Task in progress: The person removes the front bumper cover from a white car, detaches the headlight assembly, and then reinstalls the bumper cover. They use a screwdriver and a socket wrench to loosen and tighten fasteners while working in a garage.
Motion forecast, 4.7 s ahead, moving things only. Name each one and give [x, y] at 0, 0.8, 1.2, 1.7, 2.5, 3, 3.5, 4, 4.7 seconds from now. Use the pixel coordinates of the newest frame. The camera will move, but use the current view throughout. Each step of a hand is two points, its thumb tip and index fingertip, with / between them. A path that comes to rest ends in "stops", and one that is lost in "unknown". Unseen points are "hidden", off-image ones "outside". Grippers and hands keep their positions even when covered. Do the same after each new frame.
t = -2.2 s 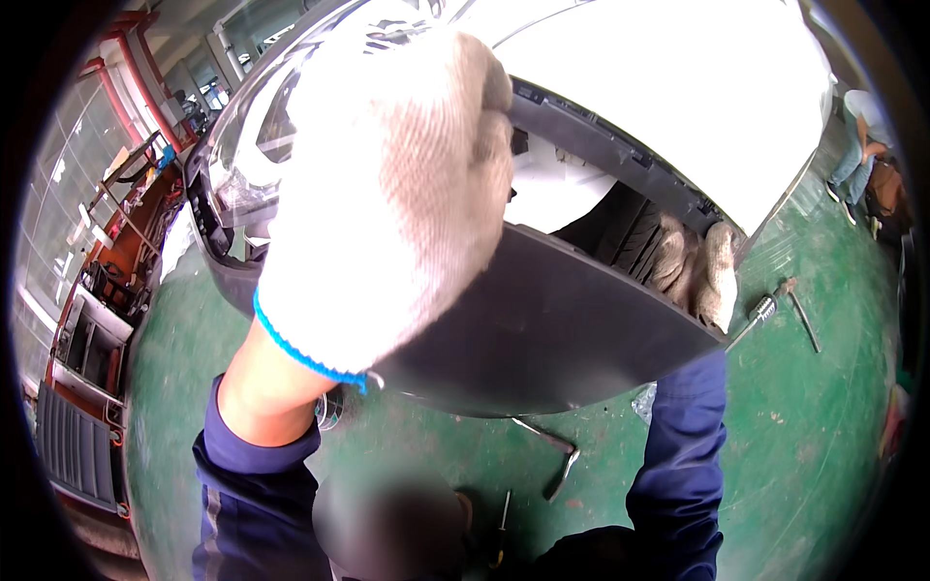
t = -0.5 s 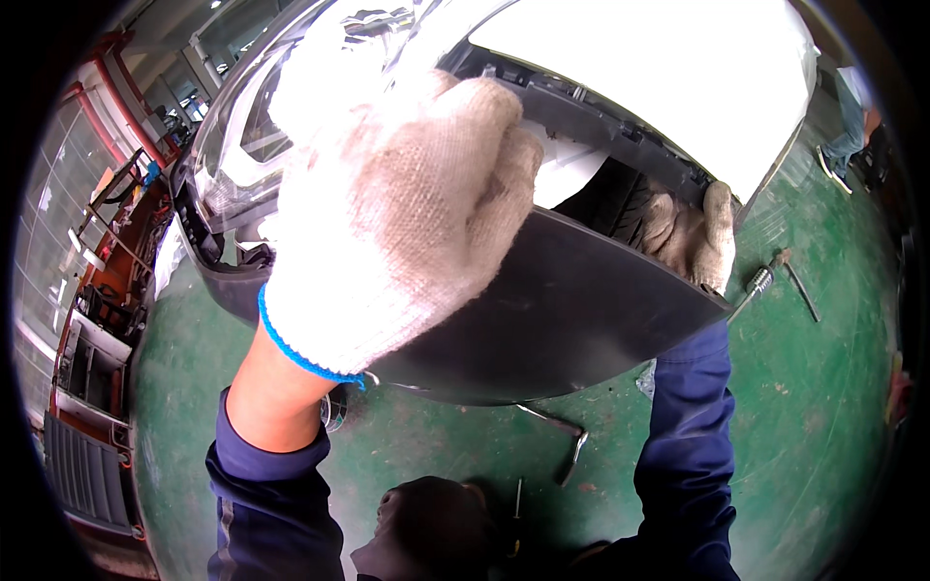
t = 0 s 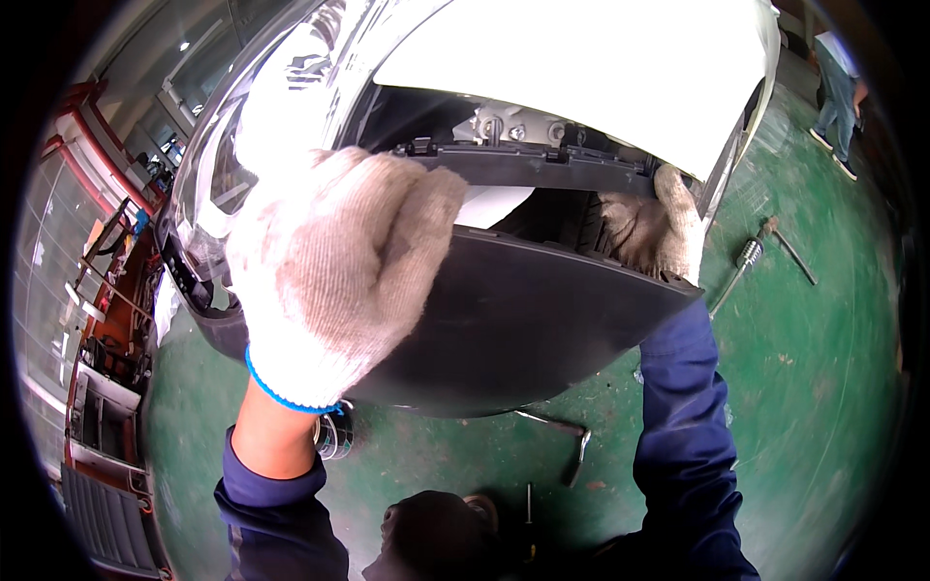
black front bumper cover: [509, 320] [513, 323] [521, 327] [529, 328] [534, 330] [531, 333] [529, 333] [519, 331] [515, 333]
black plastic bumper bracket: [530, 167] [532, 163] [537, 162] [541, 164] [550, 170] [545, 174] [543, 175] [534, 172] [536, 167]
left hand: [408, 193]/[408, 187] [423, 222]/[422, 211] [438, 228]/[428, 209] [441, 236]/[427, 215] [440, 252]/[430, 209] [442, 246]/[425, 204] stops
right hand: [663, 169]/[627, 152] [669, 166]/[633, 145] [675, 168]/[632, 149] [677, 169]/[630, 148] [679, 163]/[641, 136] [673, 168]/[633, 147] stops

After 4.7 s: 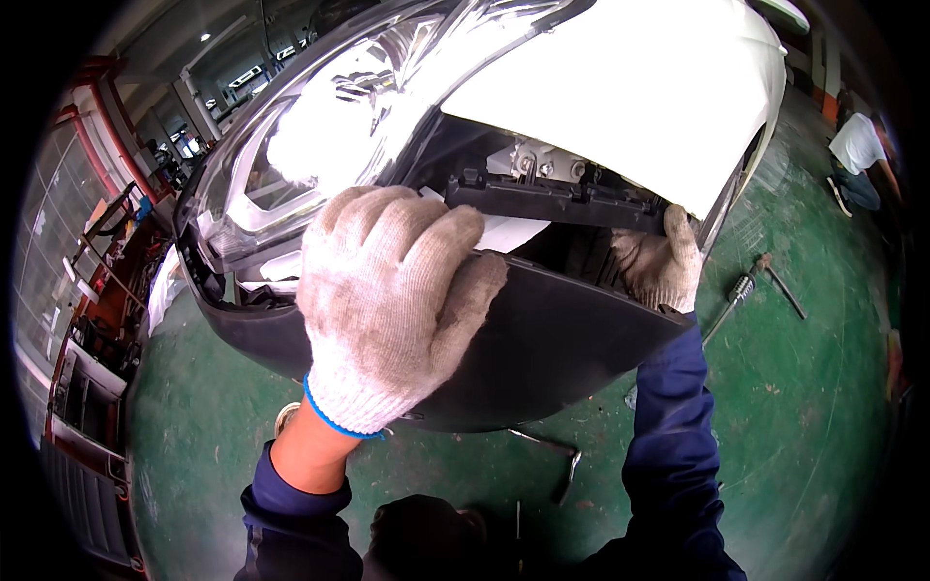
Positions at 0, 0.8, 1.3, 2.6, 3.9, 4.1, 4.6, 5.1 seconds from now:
black front bumper cover: [530, 349] [521, 344] [518, 337] [552, 343] stops
black plastic bumper bracket: [557, 200] [559, 202] [587, 197] stops
green-handled ratchet wrench with socket extension: [561, 447] [561, 447] [561, 447] [612, 473] [615, 390] [615, 366] [581, 315] [565, 297]
left hand: [480, 266]/[474, 225] [459, 260]/[465, 224] [430, 247]/[443, 204] [628, 448]/[624, 452] [570, 509]/[585, 478] [575, 509]/[592, 474] [538, 518]/[565, 480] [500, 511]/[528, 472]
right hand: [678, 207]/[641, 185] [675, 208]/[636, 189] [647, 261]/[629, 234] [629, 499]/[634, 485] [640, 400]/[615, 378] [639, 375]/[615, 346] [619, 342]/[598, 308] [605, 335]/[592, 303]

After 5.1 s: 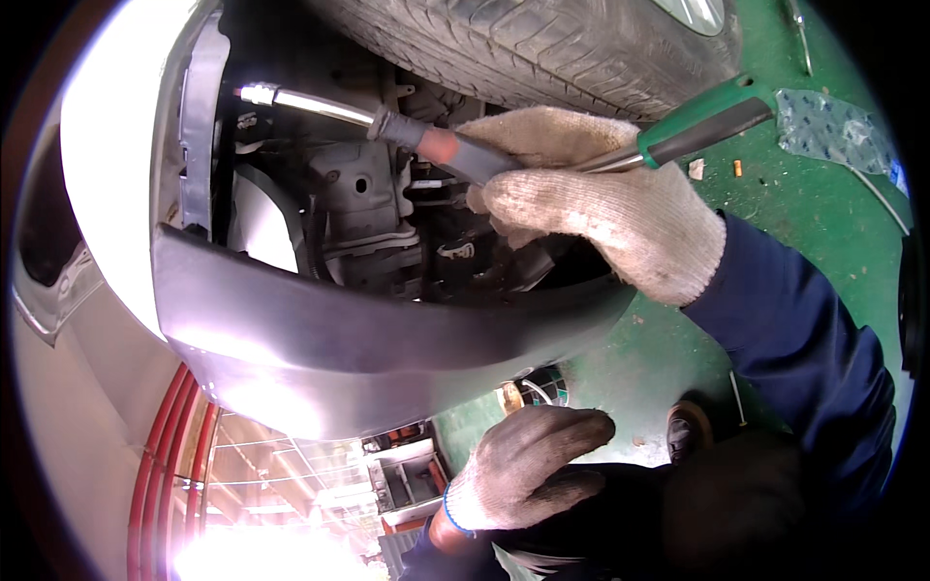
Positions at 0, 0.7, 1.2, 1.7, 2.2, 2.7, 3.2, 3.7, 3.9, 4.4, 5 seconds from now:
green-handled ratchet wrench with socket extension: [472, 160] [458, 168] [478, 175] [610, 309] [585, 215] [598, 241] [624, 240] [617, 267] [610, 300] [590, 247] [444, 149]
left hand: [589, 483]/[603, 427] [591, 469]/[608, 414] [609, 461]/[624, 407] [202, 397]/[155, 321] [409, 155]/[418, 144] [429, 151]/[429, 146] [409, 160]/[430, 143] [409, 151]/[415, 152] [414, 149]/[416, 152] [399, 147]/[402, 139] [206, 231]/[189, 200]
right hand: [504, 188]/[469, 151] [497, 203]/[450, 171] [508, 228]/[456, 128] [511, 208]/[466, 117] [513, 250]/[461, 175] [518, 231]/[481, 174] [554, 237]/[493, 170] [485, 210]/[465, 183] [473, 223]/[449, 189] [462, 186]/[441, 179] [450, 182]/[421, 154]

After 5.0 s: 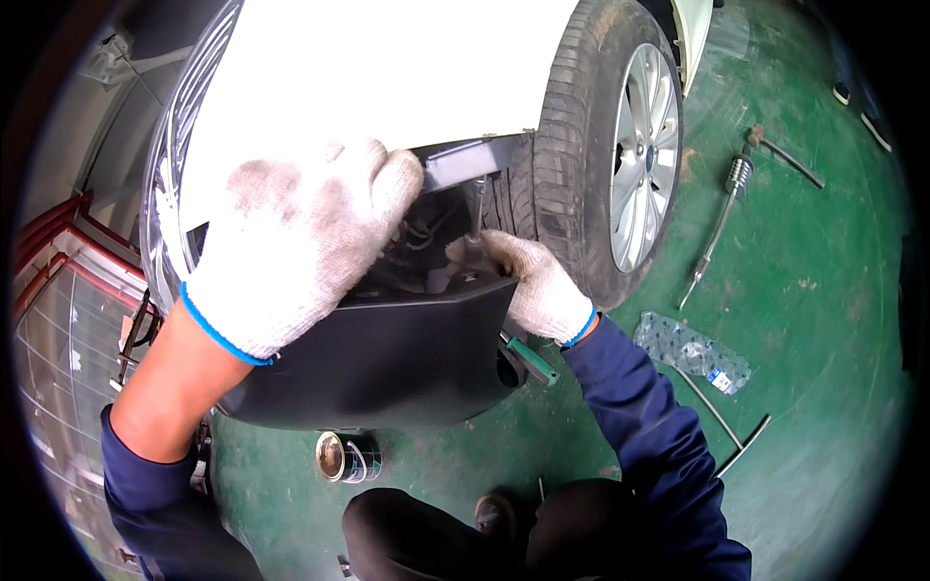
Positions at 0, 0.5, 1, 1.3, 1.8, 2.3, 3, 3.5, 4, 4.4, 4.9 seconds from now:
black plastic bumper bracket: [443, 167] [445, 208] [525, 228] [766, 265] [646, 392] [635, 427] [626, 428] [626, 428] [626, 428] [626, 428] hidden
green-handled ratchet wrench with socket extension: [482, 269] [496, 284] [575, 362] [656, 438] [674, 463] [683, 474] [683, 474] [683, 474] [683, 474] [683, 474] hidden
yellow and black screwdriver: [542, 489] [542, 489] [542, 489] [542, 489] [542, 489] [542, 489] [572, 526] outside outside outside [232, 377]
left hand: [371, 208]/[385, 179] [378, 220]/[383, 198] [465, 230]/[498, 193] [706, 242]/[726, 230] [633, 410]/[625, 396] [629, 423]/[619, 398] [354, 552]/[353, 547] outside outside [217, 541]/[223, 544] [204, 496]/[209, 502]
right hand: [466, 285]/[454, 255] [484, 306]/[472, 275] [566, 387]/[559, 354] [643, 451]/[646, 438] [669, 481]/[684, 471] [692, 447]/[702, 434] [563, 550]/[564, 550] outside outside outside [232, 390]/[238, 393]

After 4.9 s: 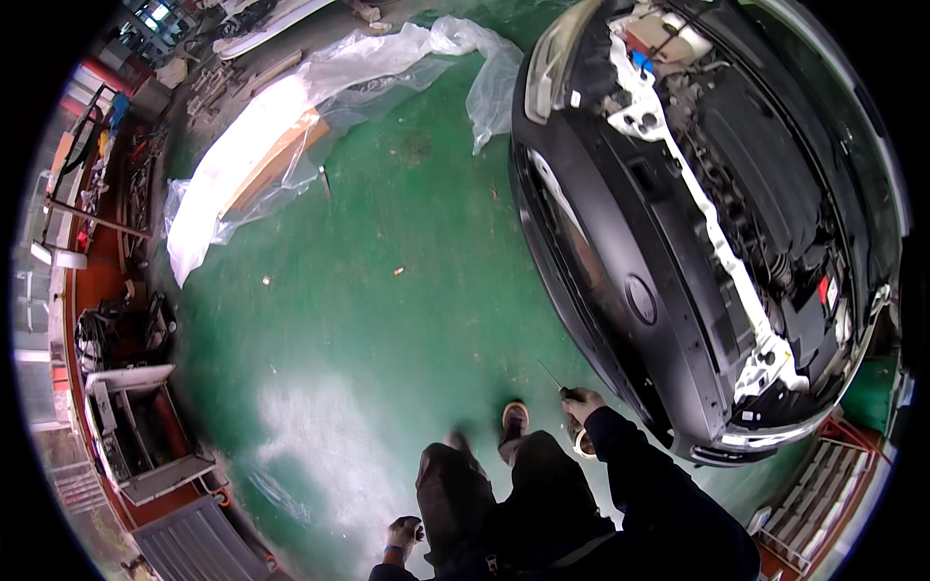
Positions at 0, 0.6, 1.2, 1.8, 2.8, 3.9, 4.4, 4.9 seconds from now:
black front bumper cover: [618, 283] [618, 283] [618, 283] [549, 69] [573, 102] stops
yellow and black screwdriver: [564, 391] [539, 256] [520, 196] [498, 223] [500, 226] [505, 211] [505, 205] [508, 212]
left hand: [416, 519]/[418, 520] [333, 234]/[336, 233] [508, 63]/[511, 65] [576, 39]/[576, 49] [568, 38]/[573, 48] [577, 42]/[588, 57] [586, 28]/[592, 50] [586, 29]/[584, 50]
right hand: [562, 406]/[564, 406] [512, 291]/[525, 288] [499, 226]/[516, 222] [506, 241]/[515, 250] [515, 245]/[508, 249] [522, 234]/[512, 234] [522, 226]/[511, 225] [529, 235]/[522, 237]

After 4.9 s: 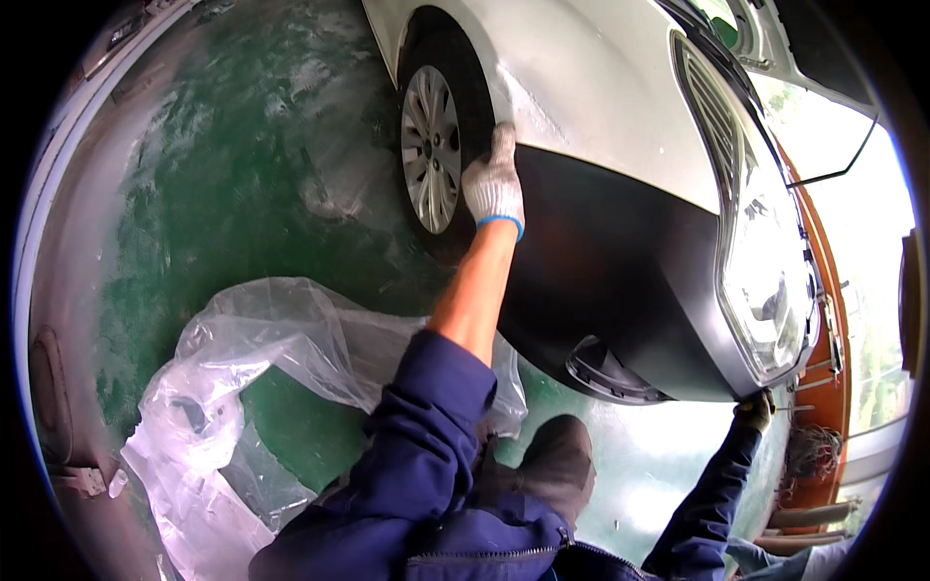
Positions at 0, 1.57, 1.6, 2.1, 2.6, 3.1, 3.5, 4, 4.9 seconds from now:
black front bumper cover: [610, 269] [556, 282] [552, 287] [557, 314] [600, 409] [703, 374] [747, 337] [771, 319] [745, 335]
yellow and black screwdriver: [767, 407] [761, 409] [762, 416] [753, 419] [745, 431] [742, 438] [749, 423] [778, 402] [806, 380]
left hand: [502, 121]/[507, 166] [590, 152]/[562, 158] [592, 160]/[565, 164] [550, 129]/[532, 123] [622, 156]/[579, 134] [772, 403]/[753, 392] [771, 383]/[758, 391] [779, 391]/[757, 387] [797, 270]/[789, 267]
right hand: [759, 391]/[764, 397] [751, 399]/[753, 395] [752, 402]/[754, 397] [748, 408]/[751, 400] [739, 420]/[741, 417] [728, 424]/[729, 420] [727, 421]/[722, 411] [724, 439]/[715, 450] [793, 337]/[779, 331]

